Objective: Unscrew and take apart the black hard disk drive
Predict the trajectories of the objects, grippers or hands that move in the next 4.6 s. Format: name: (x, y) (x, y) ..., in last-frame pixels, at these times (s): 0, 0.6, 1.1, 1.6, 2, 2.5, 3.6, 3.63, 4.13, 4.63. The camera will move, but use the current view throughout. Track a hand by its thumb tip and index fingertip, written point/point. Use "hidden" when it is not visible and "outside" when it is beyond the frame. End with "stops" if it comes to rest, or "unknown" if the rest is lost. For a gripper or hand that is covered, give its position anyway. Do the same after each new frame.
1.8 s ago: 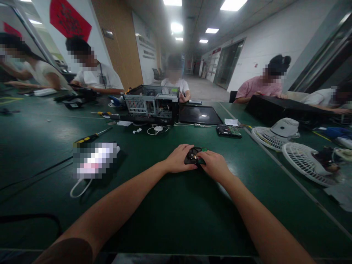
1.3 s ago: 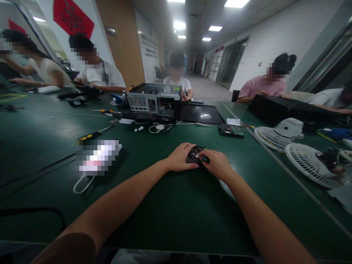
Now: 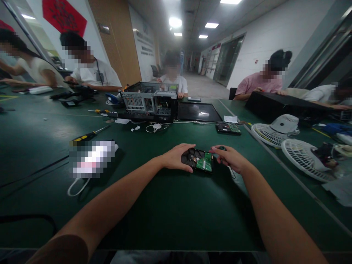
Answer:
black hard disk drive with green circuit board: (197, 160) (201, 155) (200, 154) (202, 155) (205, 157) stops
green-handled screwdriver: (221, 148) (223, 150) (214, 151) (219, 145) (223, 140) (219, 141) (217, 142) stops
left hand: (192, 172)/(196, 145) (193, 149)/(189, 144) (206, 172)/(193, 142) (200, 170)/(196, 144) (199, 171)/(199, 148) stops
right hand: (212, 148)/(211, 149) (214, 151)/(216, 154) (212, 147)/(213, 149) unknown

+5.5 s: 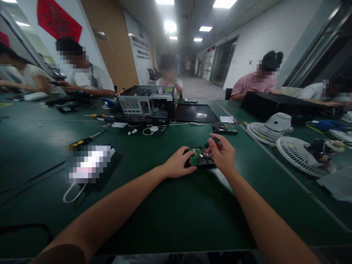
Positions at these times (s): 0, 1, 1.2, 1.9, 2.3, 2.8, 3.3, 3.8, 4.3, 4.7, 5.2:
black hard disk drive with green circuit board: (201, 158) (202, 157) (202, 157) (202, 157) (202, 158) (201, 156) (196, 151) stops
green-handled screwdriver: (210, 142) (208, 141) (209, 141) (208, 145) (209, 143) (204, 140) (197, 132) (201, 131) (197, 131) (198, 131) (199, 133)
left hand: (196, 169)/(197, 151) (196, 169)/(197, 151) (196, 169)/(197, 151) (196, 169)/(197, 151) (196, 169)/(197, 152) (194, 168)/(195, 152) (188, 163)/(191, 147) (188, 161)/(190, 146) (187, 161)/(190, 146) (187, 161)/(190, 146) (188, 161)/(190, 140)
right hand: (210, 141)/(210, 134) (215, 136)/(211, 135) (217, 135)/(213, 135) (212, 139)/(210, 139) (218, 136)/(211, 136) (208, 131)/(202, 136) (198, 122)/(194, 127) (205, 121)/(200, 126) (200, 121)/(197, 126) (201, 123)/(197, 126) (202, 125)/(199, 128)

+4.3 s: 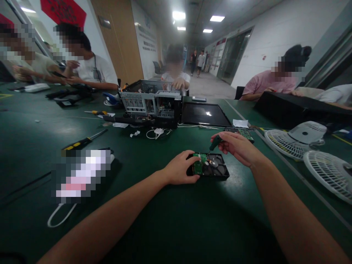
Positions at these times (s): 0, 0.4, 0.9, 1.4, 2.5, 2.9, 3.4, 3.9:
left hand: (199, 179)/(202, 159) (198, 179)/(202, 159) (199, 179)/(202, 152) (199, 179)/(199, 151) (199, 179)/(201, 157) stops
right hand: (219, 133)/(213, 137) (220, 135)/(214, 137) (222, 139)/(217, 142) (220, 140)/(214, 142) (221, 141)/(216, 142) (223, 138)/(221, 138) (224, 139)/(220, 135) (225, 139)/(218, 135)

